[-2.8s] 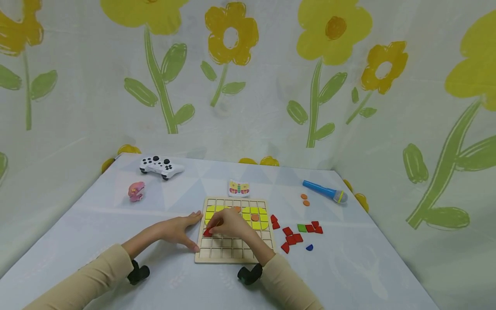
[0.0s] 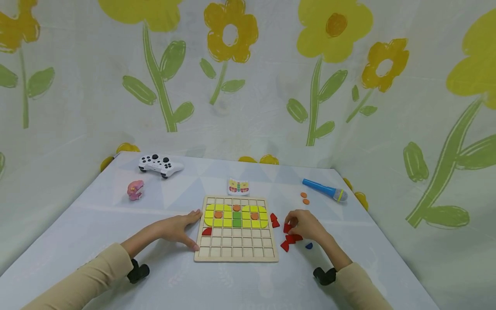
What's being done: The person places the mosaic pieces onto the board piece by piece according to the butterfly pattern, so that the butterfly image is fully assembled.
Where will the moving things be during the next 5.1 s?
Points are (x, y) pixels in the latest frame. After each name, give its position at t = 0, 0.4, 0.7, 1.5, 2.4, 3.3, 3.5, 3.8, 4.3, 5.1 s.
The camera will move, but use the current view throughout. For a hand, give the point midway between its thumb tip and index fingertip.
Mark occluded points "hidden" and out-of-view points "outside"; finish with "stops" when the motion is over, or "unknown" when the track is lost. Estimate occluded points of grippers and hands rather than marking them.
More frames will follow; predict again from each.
red square tile: (288, 228) (285, 225) (272, 223) (228, 228) (217, 232) stops
red square tile: (298, 237) (298, 237) (298, 237) (298, 237) (298, 237) (298, 237) (298, 236) (298, 236) (297, 235) (291, 231)
right hand: (285, 231) (282, 226) (269, 221) (226, 226) (216, 232) (242, 232) (257, 231) (277, 233) (292, 238) (286, 231)

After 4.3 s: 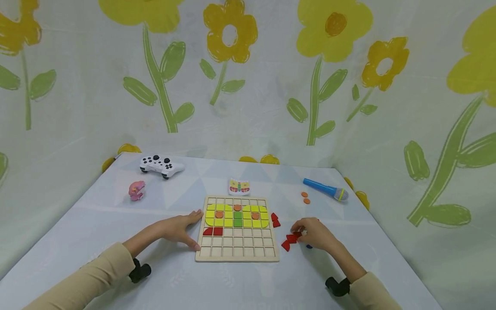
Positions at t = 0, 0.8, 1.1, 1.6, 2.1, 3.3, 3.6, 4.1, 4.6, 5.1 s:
red square tile: (298, 234) (291, 230) (276, 228) (246, 229) (229, 230) stops
green square tile: (302, 226) (302, 226) (302, 226) (302, 226) (302, 226) (302, 226) (302, 226) (302, 225) (301, 226) (289, 224)
right hand: (292, 237) (286, 231) (273, 227) (243, 226) (228, 228) (249, 232) (269, 232) (296, 228) (298, 228) (286, 224)

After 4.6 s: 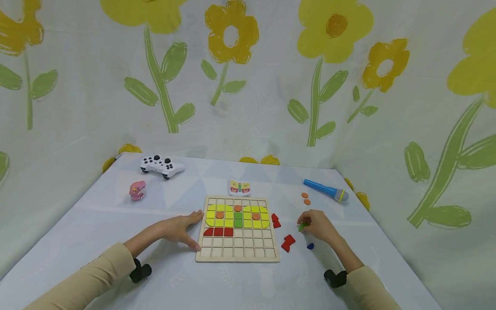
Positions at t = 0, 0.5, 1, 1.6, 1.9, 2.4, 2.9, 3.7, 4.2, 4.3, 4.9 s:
green square tile: (301, 226) (289, 224) (260, 226) (240, 231) stops
right hand: (299, 229) (286, 224) (258, 224) (238, 229) (236, 230) (238, 232) (249, 228) (273, 219) (274, 221) (275, 220) (272, 217)

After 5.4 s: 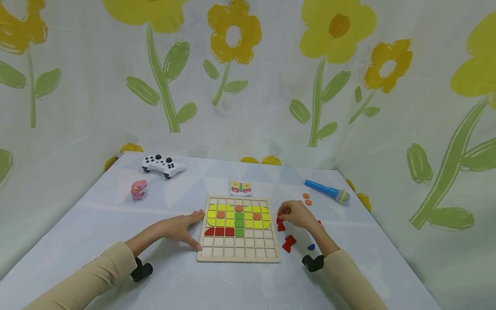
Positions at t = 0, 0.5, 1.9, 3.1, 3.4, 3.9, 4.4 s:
red square tile: (291, 240) (291, 240) (264, 229) (249, 232) stops
right hand: (278, 217) (283, 225) (262, 229) (256, 229) (272, 228) (281, 229) (281, 231)

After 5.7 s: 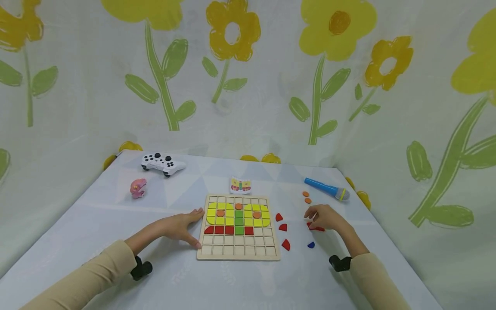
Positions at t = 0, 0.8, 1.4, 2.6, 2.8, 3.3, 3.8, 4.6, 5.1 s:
red quarter-circle tile: (279, 217) (279, 217) (279, 217) (279, 217) (279, 217) (280, 218) (284, 220) (270, 231) (268, 231)
red square tile: (311, 225) (301, 223) (268, 227) (259, 231) stops
right hand: (306, 224) (299, 222) (266, 225) (267, 221) (272, 219) (277, 219) (282, 222) (266, 229) (265, 230)

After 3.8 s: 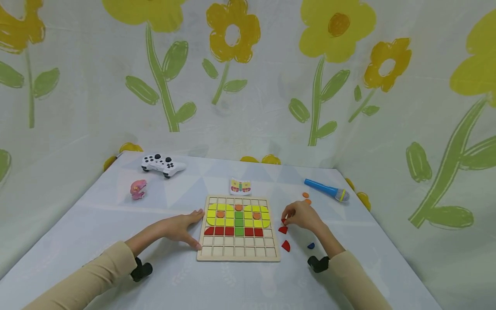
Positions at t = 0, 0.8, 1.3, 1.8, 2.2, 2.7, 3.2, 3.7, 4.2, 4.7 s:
red quarter-circle tile: (284, 220) (270, 232) (268, 232) (268, 233) (268, 233) (268, 233) (268, 233) (268, 233) (268, 233) hidden
red quarter-circle tile: (283, 230) (283, 230) (283, 230) (283, 230) (283, 230) (271, 225) (230, 232) (210, 239) stops
right hand: (282, 223) (266, 230) (265, 231) (277, 230) (282, 232) (266, 225) (226, 231) (205, 236) (203, 240) (229, 232)

